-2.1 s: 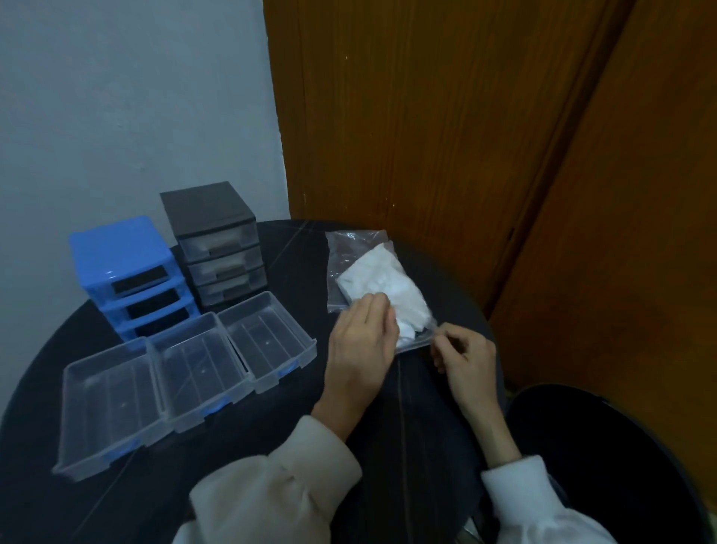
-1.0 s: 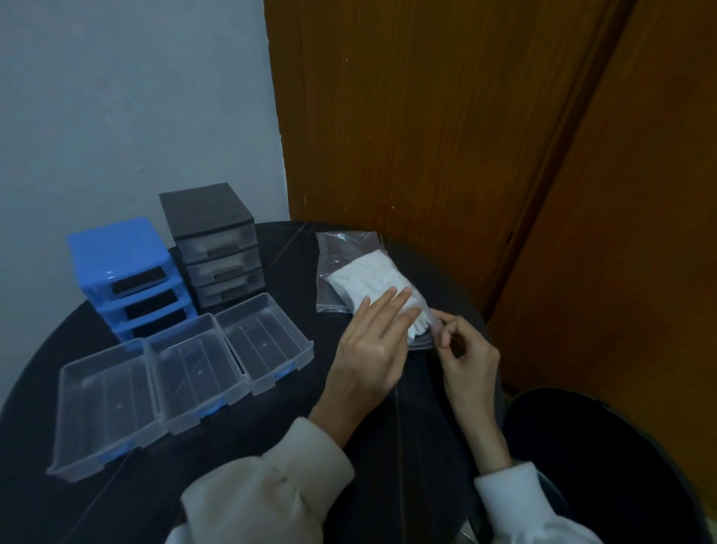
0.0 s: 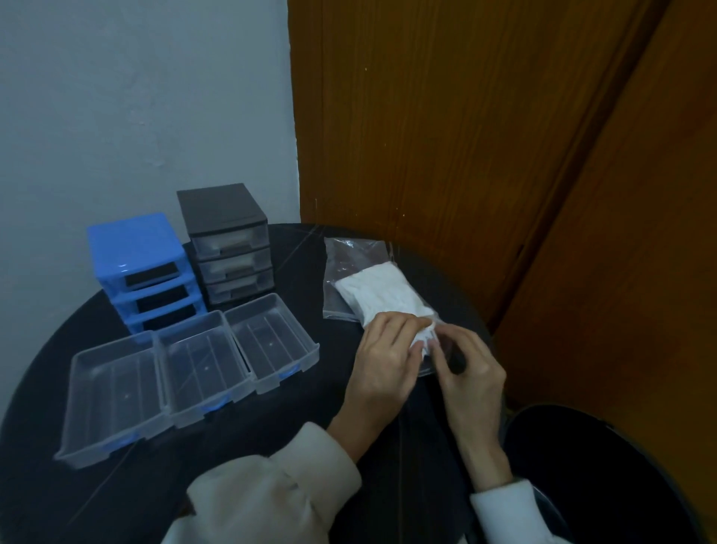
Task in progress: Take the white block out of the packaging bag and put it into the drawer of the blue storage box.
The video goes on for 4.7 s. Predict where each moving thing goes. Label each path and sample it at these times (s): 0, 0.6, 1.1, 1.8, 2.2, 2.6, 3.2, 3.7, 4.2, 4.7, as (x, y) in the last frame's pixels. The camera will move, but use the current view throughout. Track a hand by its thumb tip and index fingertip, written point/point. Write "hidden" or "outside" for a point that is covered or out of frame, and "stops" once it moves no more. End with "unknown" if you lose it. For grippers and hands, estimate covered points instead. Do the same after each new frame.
clear drawer with blue handle: (272, 342) (272, 342) (272, 342) (281, 343) (323, 375) (329, 385) (323, 380) stops
white square pad: (425, 338) (427, 337) (429, 338) (404, 343) (358, 356) (332, 402) (356, 411) stops
left hand: (420, 337)/(425, 317) (413, 342)/(418, 307) (407, 341)/(417, 308) (273, 307)/(261, 288) (288, 341)/(303, 315) (289, 356)/(318, 323) (410, 346)/(404, 295) (408, 331)/(410, 304) (408, 344)/(414, 309) (393, 345)/(408, 305)
right hand: (431, 344)/(436, 328) (436, 342)/(438, 339) (440, 340)/(433, 336) (423, 333)/(430, 320) (376, 344)/(364, 345) (339, 388)/(329, 386) (430, 360)/(420, 347) (411, 342)/(412, 326) (409, 349)/(412, 332) (421, 340)/(407, 329)

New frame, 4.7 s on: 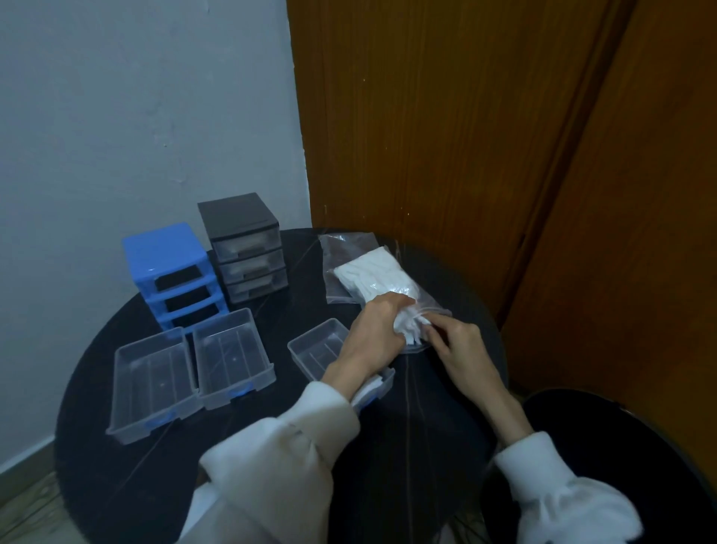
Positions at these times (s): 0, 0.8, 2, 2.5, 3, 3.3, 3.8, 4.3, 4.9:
white square pad: (418, 325) (453, 312) (349, 385) (346, 387) (347, 383) (348, 377) (348, 385) (351, 383) (359, 388)
left hand: (399, 331)/(412, 294) (401, 331)/(403, 284) (311, 341)/(334, 309) (307, 339)/(333, 309) (305, 340)/(333, 308) (308, 340)/(332, 308) (307, 340)/(333, 309) (307, 336)/(334, 306) (408, 331)/(413, 300)
right hand: (424, 326)/(412, 316) (466, 306)/(453, 303) (355, 364)/(348, 364) (358, 375)/(336, 382) (357, 381)/(337, 379) (356, 387)/(333, 369) (335, 378)/(354, 391) (374, 369)/(349, 380) (412, 338)/(414, 317)

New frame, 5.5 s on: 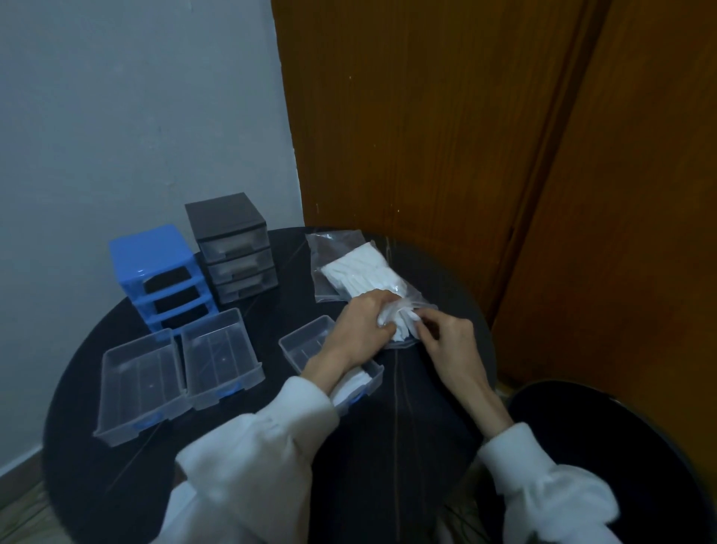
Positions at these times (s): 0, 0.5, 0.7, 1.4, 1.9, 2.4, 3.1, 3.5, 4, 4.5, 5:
white square pad: (411, 321) (432, 320) (420, 312) (300, 347) (295, 355) (298, 354) (303, 348) stops
white square pad: hidden hidden hidden hidden hidden hidden hidden (396, 318) (395, 322) (412, 321) (405, 323)
left hand: (393, 320)/(399, 290) (392, 320)/(399, 287) (368, 316)/(372, 288) (297, 324)/(312, 317) (297, 327)/(315, 321) (298, 325)/(312, 310) (384, 324)/(397, 298) (384, 324)/(393, 296) (379, 325)/(391, 301) stops
right hand: (415, 321)/(406, 309) (447, 311)/(435, 311) (438, 299)/(426, 305) (322, 332)/(322, 318) (319, 339)/(312, 334) (336, 335)/(323, 337) (392, 331)/(391, 314) (403, 324)/(397, 315) (398, 324)/(398, 312) (419, 324)/(416, 314) (412, 325)/(401, 326)

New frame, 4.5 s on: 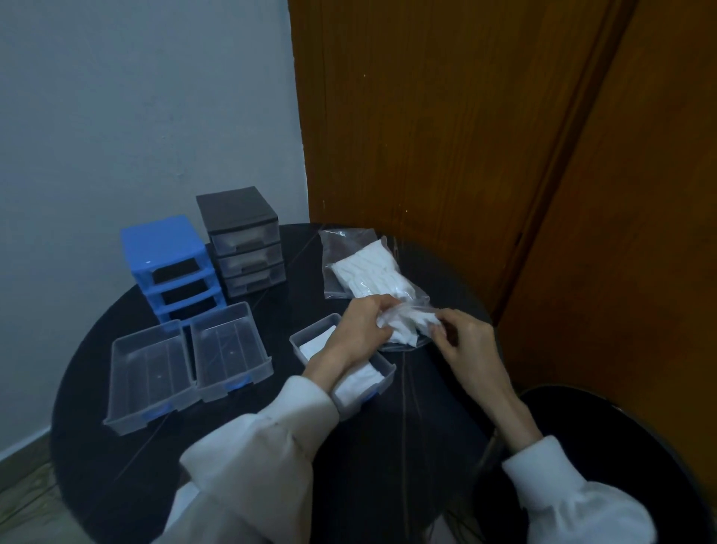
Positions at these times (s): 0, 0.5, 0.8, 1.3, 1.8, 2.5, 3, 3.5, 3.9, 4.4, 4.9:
white square pad: (420, 321) (414, 324) (414, 326) (402, 324) (404, 326) (394, 312) (310, 339) (297, 343) (302, 341) (312, 340) (312, 340)
left hand: (387, 325)/(402, 301) (387, 326)/(402, 301) (403, 313)/(402, 298) (410, 332)/(401, 300) (395, 342)/(403, 303) (326, 312)/(339, 286) (310, 324)/(322, 314) (309, 323)/(322, 311) (311, 319)/(325, 311) (360, 308)/(367, 285) (383, 325)/(399, 297)
right hand: (428, 324)/(425, 314) (421, 325)/(409, 325) (421, 327)/(407, 324) (406, 331)/(398, 327) (413, 332)/(403, 319) (412, 299)/(407, 289) (342, 325)/(335, 321) (334, 328)/(329, 321) (315, 345)/(314, 345) (425, 336)/(414, 333) (398, 336)/(394, 313)

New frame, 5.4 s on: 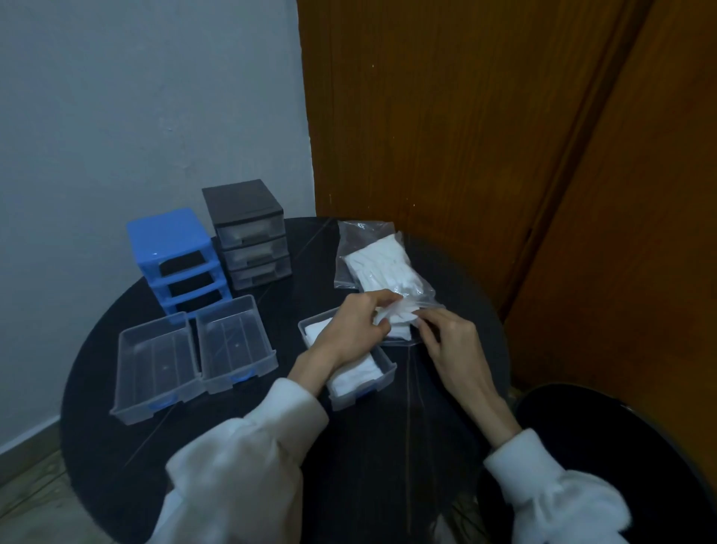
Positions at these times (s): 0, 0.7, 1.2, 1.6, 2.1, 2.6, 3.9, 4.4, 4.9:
white square pad: (404, 314) (413, 318) (375, 332) (353, 356) (346, 364) (347, 362) (352, 367) stops
white square pad: hidden hidden hidden hidden hidden hidden (394, 314) (400, 314) (322, 316)
left hand: (388, 318)/(401, 291) (386, 318)/(393, 277) (345, 390)/(325, 297) (345, 394)/(324, 295) (346, 395)/(323, 296) (347, 393)/(327, 296) (387, 301)/(393, 288) (359, 307)/(365, 285) (340, 392)/(319, 299)
right hand: (417, 320)/(411, 309) (427, 312)/(419, 299) (384, 320)/(382, 316) (360, 341)/(355, 333) (350, 357)/(335, 350) (362, 363)/(341, 366) (406, 318)/(400, 310) (419, 303)/(412, 296) (368, 301)/(354, 303)

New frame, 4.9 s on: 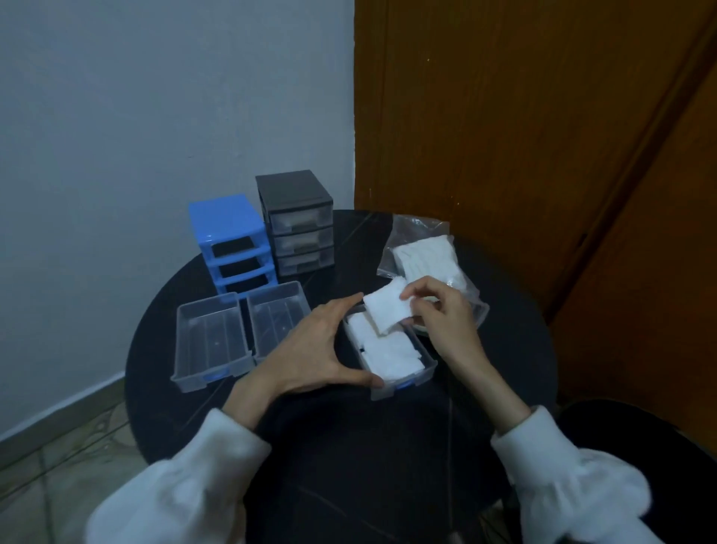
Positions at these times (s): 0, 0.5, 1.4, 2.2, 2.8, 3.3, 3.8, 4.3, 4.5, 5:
white square pad: (389, 304) (361, 318) (372, 320) (369, 322) (380, 319) stops
white square pad: hidden hidden hidden (440, 319) (440, 319) (443, 334) (452, 331) (409, 322) (389, 343) (380, 356)
left hand: (385, 383)/(366, 290) (380, 382)/(354, 284) (363, 330)/(360, 287) (359, 336)/(352, 303) (408, 313)/(415, 277) (428, 322)/(438, 287) (427, 312)/(438, 281) (357, 325)/(364, 292) (358, 339)/(360, 299) (352, 349)/(358, 302)
right hand: (414, 296)/(401, 296) (381, 315)/(378, 308) (390, 316)/(387, 299) (392, 327)/(371, 307) (462, 329)/(452, 318) (433, 337)/(424, 306) (453, 333)/(442, 322) (414, 320)/(422, 298) (398, 337)/(407, 317) (398, 331)/(386, 326)

